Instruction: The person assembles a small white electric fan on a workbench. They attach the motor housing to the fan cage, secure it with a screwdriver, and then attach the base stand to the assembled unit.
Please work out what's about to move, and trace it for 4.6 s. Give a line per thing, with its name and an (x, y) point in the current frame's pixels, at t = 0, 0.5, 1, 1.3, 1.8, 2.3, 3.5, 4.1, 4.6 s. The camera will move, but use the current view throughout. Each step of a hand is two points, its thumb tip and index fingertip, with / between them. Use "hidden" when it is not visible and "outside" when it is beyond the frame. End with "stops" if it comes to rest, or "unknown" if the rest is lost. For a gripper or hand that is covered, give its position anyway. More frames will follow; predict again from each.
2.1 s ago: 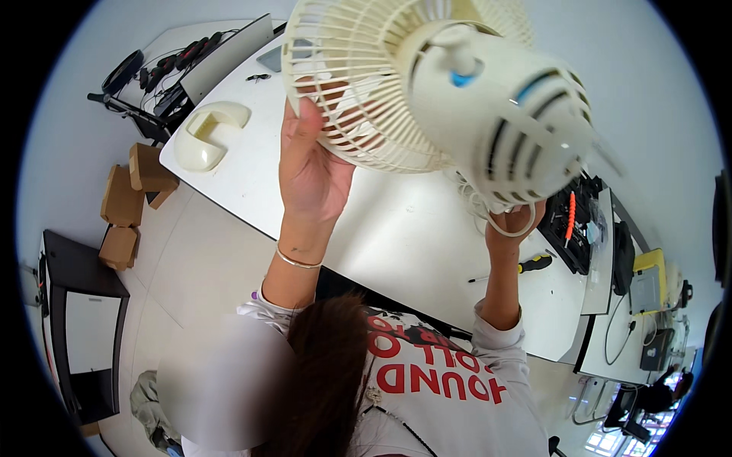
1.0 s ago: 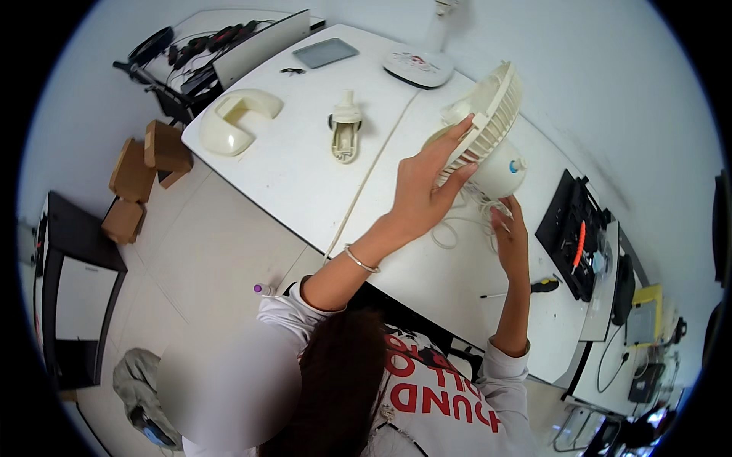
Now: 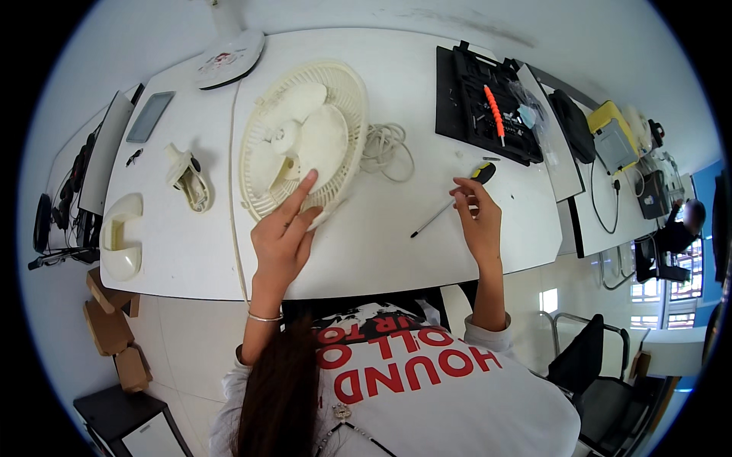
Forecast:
white fan head with cage and motor: (303, 143) (301, 159) (291, 177) (291, 177) (302, 208) (338, 187) (311, 201) stops
white clip-style fan base: (189, 178) (189, 178) (189, 178) (187, 175) (172, 181) (187, 158) (165, 164) (161, 179) (186, 184)
metal screw: hidden hidden hidden hidden hidden (209, 219) (209, 219) (241, 218) hidden
left hand: (309, 224)/(312, 215) (318, 241)/(317, 219) (194, 191)/(172, 174) (160, 176)/(156, 174) (144, 186)/(140, 185) (161, 169)/(160, 170) (146, 197)/(145, 187) (156, 197)/(154, 187) (151, 205)/(154, 191)
right hand: (457, 196)/(455, 182) (442, 204)/(439, 189) (424, 208)/(423, 184) (421, 214)/(418, 189) (398, 220)/(394, 196) (447, 195)/(449, 175) (242, 276)/(220, 247) (246, 221)/(244, 214) (233, 291)/(231, 279)

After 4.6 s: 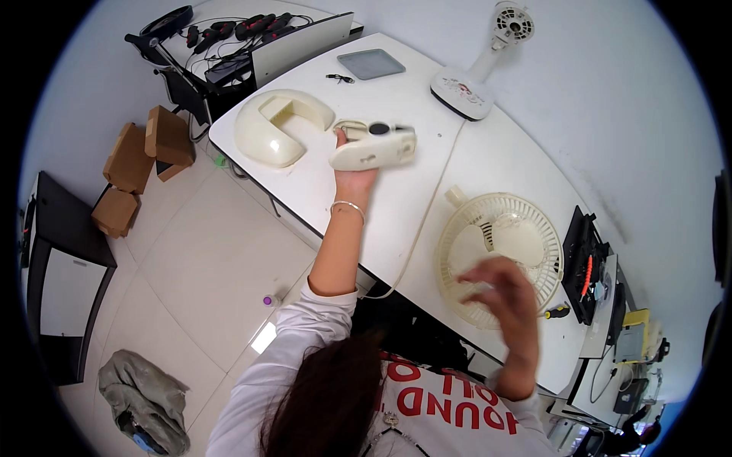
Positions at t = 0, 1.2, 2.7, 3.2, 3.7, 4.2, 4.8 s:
white clip-style fan base: (374, 146) (375, 157) (480, 283) (470, 280) stops
left hand: (340, 130)/(351, 124) (338, 131)/(341, 113) (479, 306)/(497, 307) (477, 291)/(498, 279) (305, 224)/(298, 205) (307, 200)/(290, 183) (318, 246)/(314, 240)
right hand: (479, 286)/(480, 276) (466, 113)/(463, 107) (488, 198)/(492, 190) (531, 239)/(535, 233) (536, 261)/(540, 254) stops

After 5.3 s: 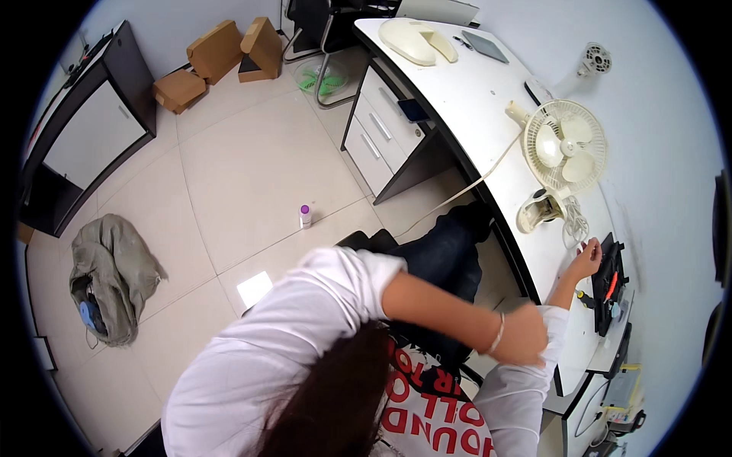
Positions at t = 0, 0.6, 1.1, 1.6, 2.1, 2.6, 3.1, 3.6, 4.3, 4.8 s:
metal screw: hidden hidden hidden hidden hidden hidden hidden hidden (556, 273) (571, 258)
small metal nut: hidden hidden (556, 276) (542, 271) hidden hidden hidden hidden (542, 270) (559, 255)
left hand: (533, 365)/(524, 345) (525, 433)/(513, 422) (538, 260)/(547, 283) (538, 269)/(540, 277) (486, 296)/(485, 296) (465, 285)/(462, 287) (457, 243)/(456, 238) (496, 295)/(497, 289) (537, 266)/(534, 263) (560, 195)/(559, 184)
right hand: (593, 238)/(593, 239) (632, 257)/(630, 256) (559, 283)/(566, 272) (541, 280)/(547, 269) (453, 289)/(455, 284) (360, 301)/(381, 296) (357, 322)/(367, 317) (477, 283)/(484, 262) (535, 271)/(549, 262) (552, 257)/(565, 247)

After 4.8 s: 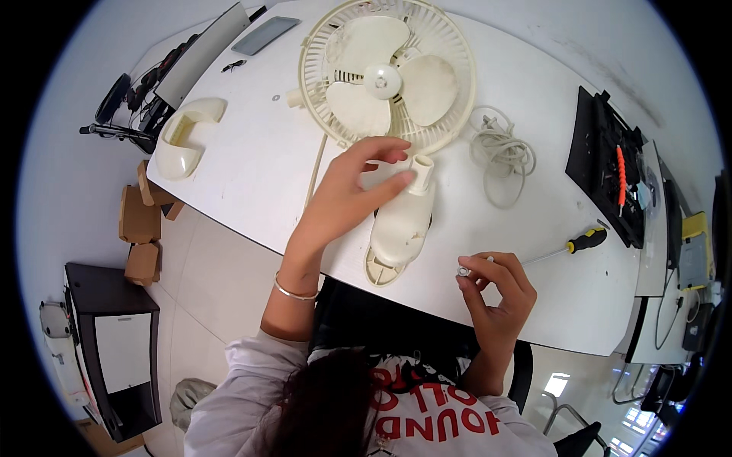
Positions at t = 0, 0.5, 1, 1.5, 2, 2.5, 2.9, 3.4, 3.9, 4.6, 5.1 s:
white clip-style fan base: (401, 219) (425, 254) (426, 306) (409, 294) (431, 315) (438, 321) (435, 303) (427, 305) (414, 284) (423, 256) (424, 257)
metal screw: (491, 259) (515, 258) hidden hidden hidden hidden hidden hidden hidden hidden hidden
small metal nut: (463, 272) (482, 273) (434, 304) (393, 259) hidden hidden hidden (422, 280) (391, 264) (392, 251) (395, 248)
left hand: (409, 176)/(407, 146) (435, 243)/(444, 206) (431, 303)/(442, 273) (413, 283)/(402, 243) (436, 318)/(431, 283) (438, 313)/(436, 273) (437, 305)/(438, 269) (431, 302)/(425, 260) (409, 288)/(388, 243) (407, 250)/(385, 221) (410, 261)/(388, 230)
right hand: (457, 276)/(462, 260) (466, 274)/(480, 257) (427, 313)/(434, 290) (475, 312)/(477, 288) (500, 296)/(489, 281) (497, 297)/(484, 279) (495, 289)/(484, 272) (495, 286)/(482, 270) (492, 283)/(478, 266) (468, 273)/(474, 255) (467, 276)/(463, 276)

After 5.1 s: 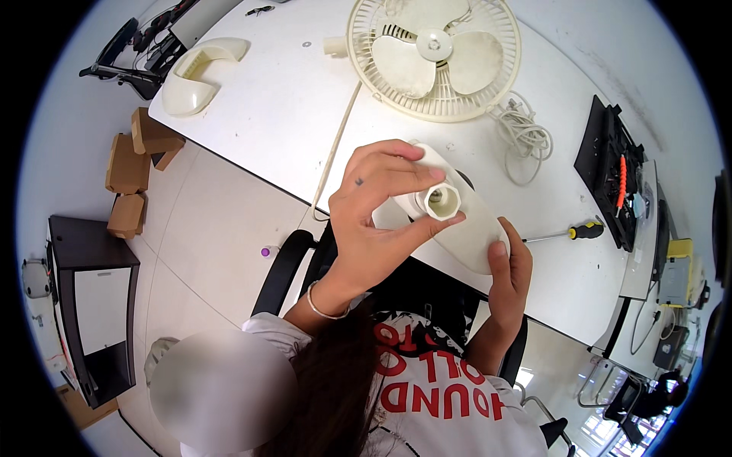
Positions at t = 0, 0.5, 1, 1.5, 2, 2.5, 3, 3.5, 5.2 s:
white clip-style fan base: (455, 214) (454, 218) (463, 231) (469, 242) (473, 247) (469, 242) (470, 240) (474, 243) (355, 139)
small metal nut: (437, 198) (428, 192) (443, 231) hidden hidden hidden hidden hidden hidden
left hand: (445, 215)/(437, 177) (441, 211)/(427, 173) (451, 237)/(445, 204) (463, 252)/(450, 217) (465, 266)/(452, 263) (455, 255)/(434, 259) (454, 252)/(437, 256) (461, 262)/(440, 272) (340, 172)/(344, 155)
right hand: (493, 237)/(484, 239) (497, 252)/(493, 235) (506, 250)/(498, 245) (517, 248)/(501, 238) (529, 259)/(504, 244) (526, 261)/(510, 236) (532, 252)/(503, 248) (539, 262)/(507, 252) (522, 266)/(522, 263)

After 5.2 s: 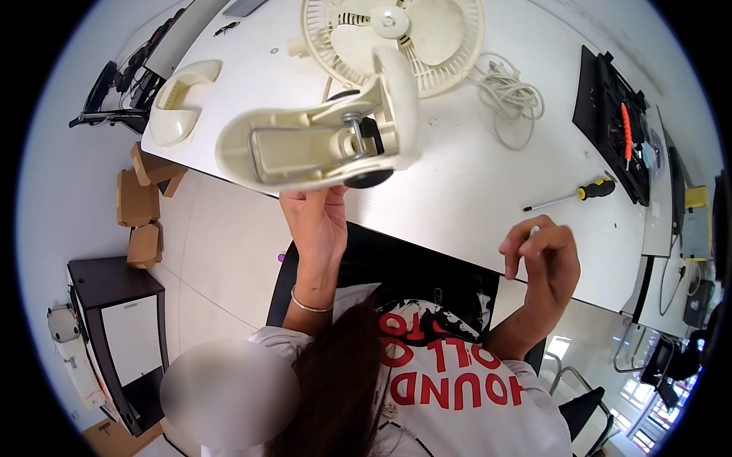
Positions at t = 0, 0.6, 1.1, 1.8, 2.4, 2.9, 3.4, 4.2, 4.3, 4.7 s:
white clip-style fan base: (326, 135) (343, 114) (360, 115) (328, 134) (291, 128) (284, 123) (282, 128) (284, 122) stops
black and yellow screwdriver: (580, 193) (580, 193) (580, 193) (580, 193) (580, 193) (590, 220) (559, 244) (522, 254) (521, 252) (505, 270)
metal screw: (534, 231) (435, 221) (428, 218) (424, 216) (398, 203) (391, 207) (395, 216) (390, 208) stops
left hand: (317, 170)/(318, 153) (358, 168)/(376, 160) (397, 155)/(418, 163) (376, 153)/(387, 175) (353, 147)/(365, 147) (340, 149)/(354, 146) (343, 155)/(361, 151) (328, 143)/(359, 136) stops
right hand: (523, 238)/(522, 235) (441, 228)/(445, 213) (426, 228)/(437, 216) (428, 227)/(432, 218) (612, 192)/(619, 192) (603, 194)/(613, 185) (599, 275)/(614, 239) (565, 282)/(597, 248) (564, 282)/(596, 246) (544, 312)/(587, 281)

